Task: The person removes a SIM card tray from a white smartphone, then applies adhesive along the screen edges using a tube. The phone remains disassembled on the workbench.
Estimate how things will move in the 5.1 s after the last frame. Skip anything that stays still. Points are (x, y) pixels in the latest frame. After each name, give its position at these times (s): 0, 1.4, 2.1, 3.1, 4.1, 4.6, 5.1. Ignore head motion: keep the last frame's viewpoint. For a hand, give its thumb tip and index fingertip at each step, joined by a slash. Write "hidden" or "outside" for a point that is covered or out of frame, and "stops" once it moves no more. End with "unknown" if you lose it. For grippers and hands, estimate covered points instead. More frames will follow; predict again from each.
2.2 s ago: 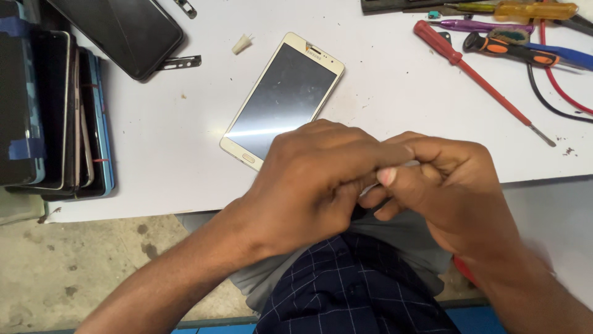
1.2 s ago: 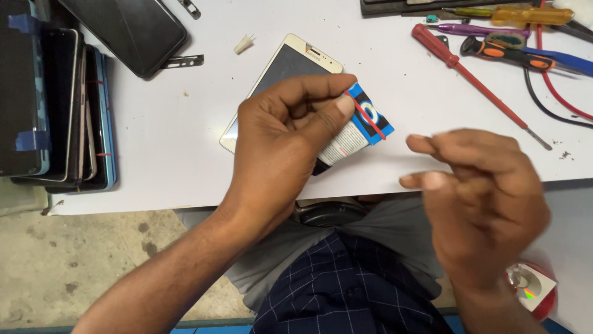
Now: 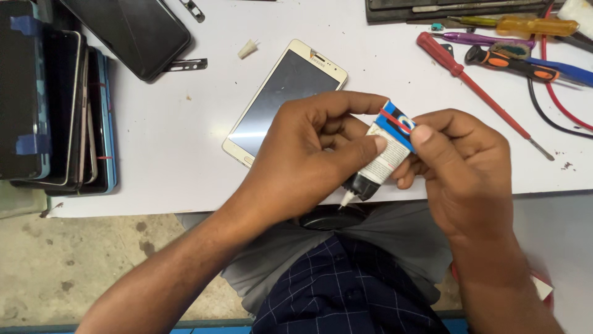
white Samsung smartphone: (280, 97) (291, 106) (287, 111) (285, 116) (278, 116) (271, 113) (272, 112)
adhesive tube with red rubber band: (382, 153) (402, 93) (409, 89) (394, 93) (344, 137) (330, 149) (324, 154)
left hand: (378, 145)/(383, 108) (294, 163)/(241, 87) (291, 155)/(235, 85) (280, 145)/(235, 74) (269, 136)/(252, 120) (271, 130)/(255, 131) (271, 132)/(257, 127)
right hand: (421, 127)/(403, 132) (431, 79)/(401, 97) (446, 86)/(417, 92) (430, 87)/(403, 100) (361, 135)/(355, 136) (335, 153)/(348, 150) (330, 162)/(347, 156)

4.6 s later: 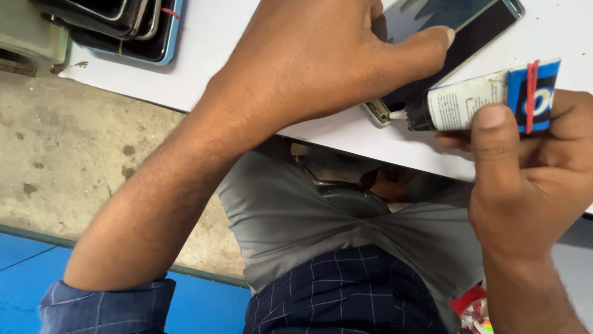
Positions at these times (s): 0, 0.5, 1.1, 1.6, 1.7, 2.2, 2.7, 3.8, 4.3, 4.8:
white Samsung smartphone: (431, 23) (431, 22) (433, 23) (430, 22) (431, 21) (429, 23) (431, 24) (431, 35) (486, 31) (490, 35)
adhesive tube with red rubber band: (477, 102) (468, 106) (460, 98) (457, 99) (456, 95) (458, 102) (474, 101) (549, 106) outside outside
left hand: (430, 44)/(387, 46) (429, 48)/(390, 43) (431, 50)/(389, 47) (434, 47)/(387, 54) (435, 49)/(389, 54) (436, 49)/(395, 54) (437, 48)/(396, 52) (442, 61)/(400, 24) (459, 99)/outside (482, 92)/outside
right hand: (494, 106)/(497, 110) (486, 115)/(497, 117) (476, 116)/(486, 113) (474, 118)/(486, 112) (473, 115)/(487, 113) (472, 118)/(487, 114) (481, 115)/(487, 105) (589, 126)/(550, 121) outside outside

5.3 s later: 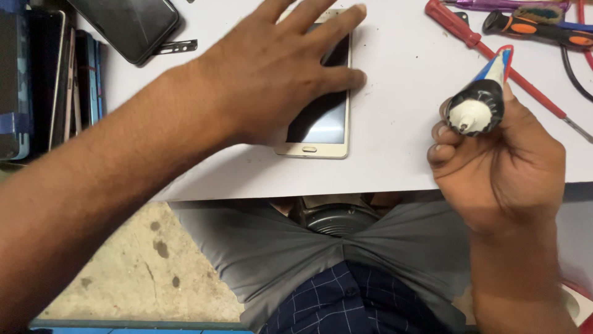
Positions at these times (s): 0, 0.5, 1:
white Samsung smartphone: (320, 97) (284, 107) (286, 109)
adhesive tube with red rubber band: (482, 97) (475, 88) (463, 79)
left hand: (286, 122)/(358, 69) (282, 149)/(261, 71) (292, 143)/(262, 52)
right hand: (511, 93)/(478, 112) (509, 86)/(482, 106) (506, 87)/(464, 89)

